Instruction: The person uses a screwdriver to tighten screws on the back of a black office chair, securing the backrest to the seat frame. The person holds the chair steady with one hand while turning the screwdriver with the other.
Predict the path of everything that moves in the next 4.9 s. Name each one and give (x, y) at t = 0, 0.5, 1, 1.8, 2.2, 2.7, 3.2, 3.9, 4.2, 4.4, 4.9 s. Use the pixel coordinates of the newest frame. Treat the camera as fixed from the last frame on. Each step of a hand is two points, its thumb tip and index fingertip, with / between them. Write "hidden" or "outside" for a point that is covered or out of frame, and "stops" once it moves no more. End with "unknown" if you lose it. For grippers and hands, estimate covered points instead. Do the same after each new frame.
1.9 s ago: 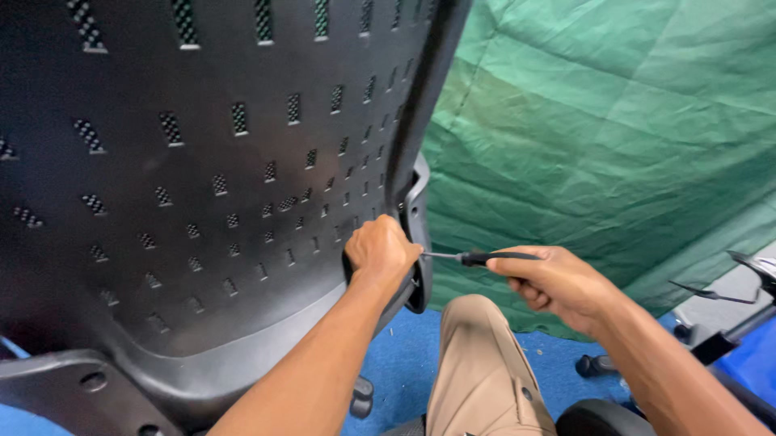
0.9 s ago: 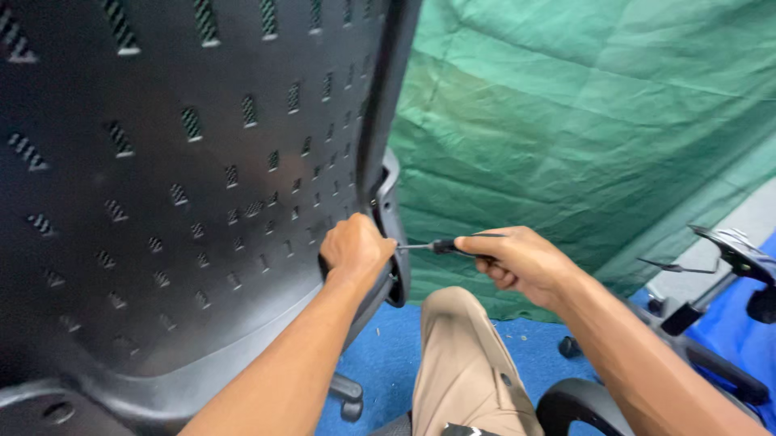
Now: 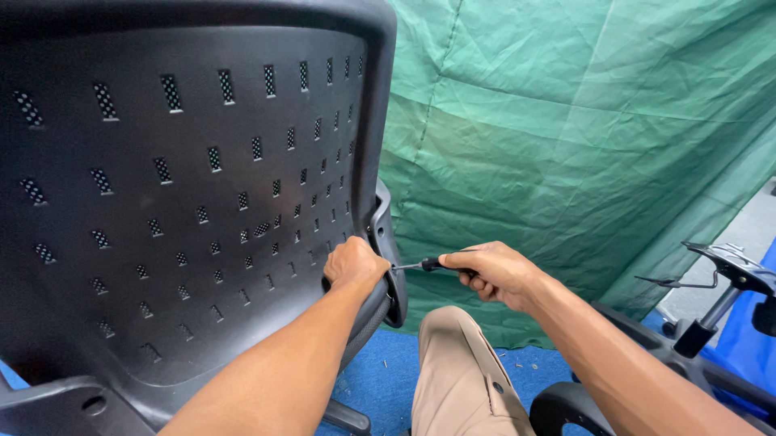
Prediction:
left hand: (376, 264)/(364, 258) (374, 263)/(366, 258) (374, 263)/(366, 258) (374, 261)/(365, 257) (374, 262)/(366, 259) (376, 261)/(364, 256) (376, 263)/(363, 256) (385, 265)/(366, 258) (392, 259)/(364, 257) (397, 248)/(380, 250) (391, 254)/(390, 252)
right hand: (442, 259)/(452, 272) (441, 258)/(453, 273) (441, 256)/(452, 270) (442, 259)/(456, 274) (441, 261)/(456, 276) (441, 270)/(451, 280) (439, 272)/(438, 273) (439, 285)/(450, 280) (439, 273)/(451, 276) (451, 264)/(457, 273) (446, 267)/(453, 274)

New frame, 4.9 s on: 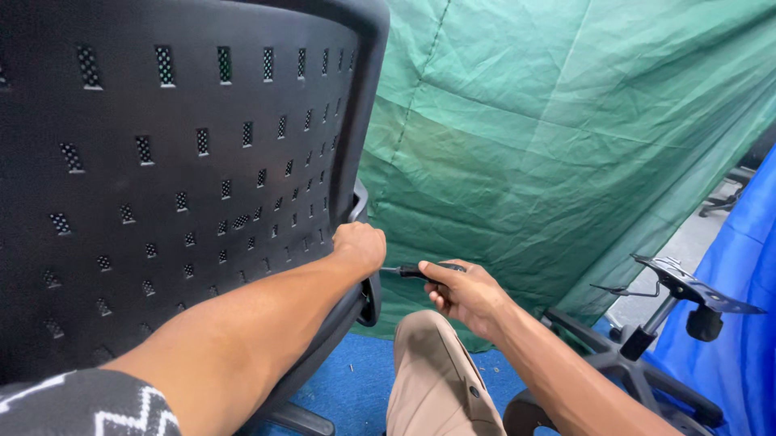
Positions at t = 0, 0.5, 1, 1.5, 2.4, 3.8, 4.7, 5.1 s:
black-handled screwdriver: (413, 271) (419, 266) (417, 267) (419, 263) (416, 260) (417, 269) (415, 290) (409, 296)
black office chair with perforated backrest: (200, 218) (210, 213) (201, 211) (198, 206) (195, 206) (194, 203) (204, 228) (201, 234)
left hand: (369, 248)/(368, 246) (372, 254)/(372, 243) (370, 261)/(373, 235) (369, 256)/(376, 235) (366, 267)/(375, 241) (363, 262)/(379, 239) (363, 277)/(375, 263) (360, 280)/(373, 263)
right hand: (424, 266)/(430, 274) (430, 261)/(434, 272) (431, 258)/(442, 270) (427, 269)/(432, 264) (429, 243)/(432, 261) (438, 260)/(440, 271) (435, 280)/(436, 291) (431, 289)/(430, 297)

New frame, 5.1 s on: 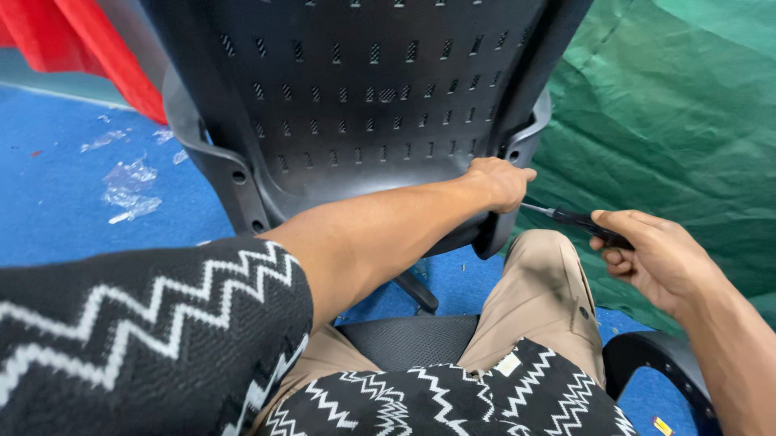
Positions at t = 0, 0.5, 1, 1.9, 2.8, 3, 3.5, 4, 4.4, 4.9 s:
black-handled screwdriver: (570, 218) (571, 211) (567, 201) (572, 210) (547, 195) (551, 208) (547, 197) (528, 203) (537, 202) (553, 160)
black office chair with perforated backrest: (370, 109) (361, 99) (365, 105) (350, 127) (352, 112) (373, 113) (359, 97) (344, 69) (350, 93) (373, 85)
left hand: (511, 190)/(531, 176) (506, 191)/(531, 173) (503, 192)/(527, 172) (505, 175)/(518, 164) (498, 182)/(503, 180) (494, 180)/(508, 165) (485, 155)/(508, 132) (485, 111)/(480, 109) (475, 118)/(464, 121) (487, 85)/(470, 113)
right hand: (602, 216)/(597, 226) (603, 209)/(597, 224) (595, 195)/(591, 211) (587, 226)/(581, 217) (555, 212)/(552, 202) (553, 227)/(550, 214) (542, 209)/(545, 212) (527, 217)/(530, 217) (541, 214)/(537, 210) (557, 165)/(553, 170)

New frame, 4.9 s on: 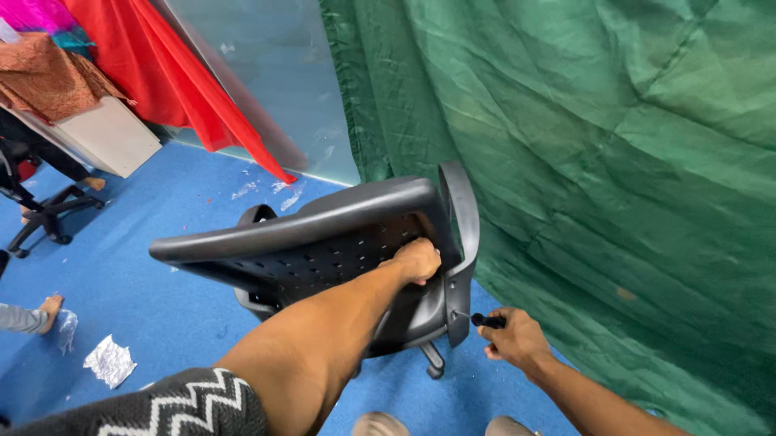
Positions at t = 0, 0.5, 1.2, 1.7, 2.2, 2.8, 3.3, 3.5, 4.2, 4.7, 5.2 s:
black-handled screwdriver: (483, 320) (488, 316) (483, 324) (481, 321) (484, 304) (482, 317) (482, 322) (484, 324) (480, 321) (481, 324) (482, 311)
black office chair with perforated backrest: (352, 257) (353, 270) (356, 280) (352, 275) (352, 260) (351, 284) (352, 278) (350, 279) (349, 279) (347, 274) (342, 256)
left hand: (439, 251)/(429, 268) (431, 269)/(426, 255) (428, 284)/(414, 267) (426, 275)/(425, 290) (427, 285)/(429, 295) (438, 281)/(432, 274) (437, 263)/(431, 275) (437, 262)/(431, 280) (443, 284)/(442, 295) (452, 303)/(450, 305) (458, 302)/(449, 292)
right hand: (480, 328)/(485, 325) (484, 326)/(490, 324) (476, 328)/(486, 335) (477, 321)/(484, 329) (485, 302)/(490, 309) (479, 317)/(491, 326) (484, 327)/(489, 328) (485, 326)/(490, 331) (484, 319)/(481, 324) (474, 332)/(491, 326) (488, 312)/(491, 314)

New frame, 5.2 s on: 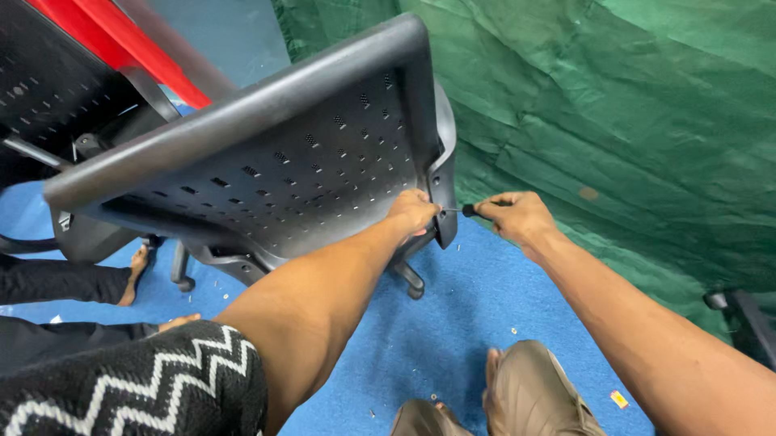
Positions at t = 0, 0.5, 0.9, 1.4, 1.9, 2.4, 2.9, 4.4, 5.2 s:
black-handled screwdriver: (470, 210) (471, 212) (468, 211) (466, 211) (465, 216) (460, 219) (456, 216) (462, 214) (468, 214)
black office chair with perforated backrest: (297, 176) (285, 177) (291, 177) (296, 184) (308, 187) (304, 193) (299, 201) stops
left hand: (440, 208)/(429, 200) (435, 204)/(418, 186) (435, 201)/(428, 188) (434, 193)/(429, 176) (428, 192)/(431, 183) (414, 203)/(418, 205) (416, 198)/(414, 189) (424, 202)/(420, 183) (430, 202)/(418, 182)
right hand: (478, 208)/(480, 211) (475, 205)/(479, 210) (464, 212)/(473, 215) (462, 208)/(470, 215) (464, 233)/(469, 224) (462, 237)/(465, 221) (461, 219)/(467, 231) (492, 189)/(474, 217) (493, 197)/(469, 219)

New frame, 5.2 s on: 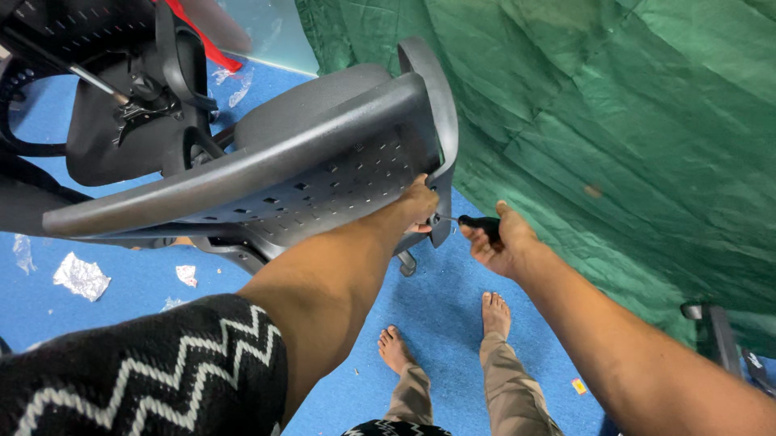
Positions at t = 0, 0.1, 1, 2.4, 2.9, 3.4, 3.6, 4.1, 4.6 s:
black-handled screwdriver: (472, 222) (465, 225) (454, 225) (457, 235) (454, 245) (458, 250) (462, 245) (451, 247) (452, 242)
black office chair with perforated backrest: (303, 179) (302, 178) (301, 174) (305, 173) (309, 168) stops
right hand: (499, 208)/(472, 228) (478, 208)/(471, 227) (461, 227)/(472, 224) (467, 246)/(474, 237) (460, 243)/(453, 253) (475, 245)/(465, 257) (484, 243)/(476, 251) (453, 257)/(468, 255) (451, 235)/(452, 254)

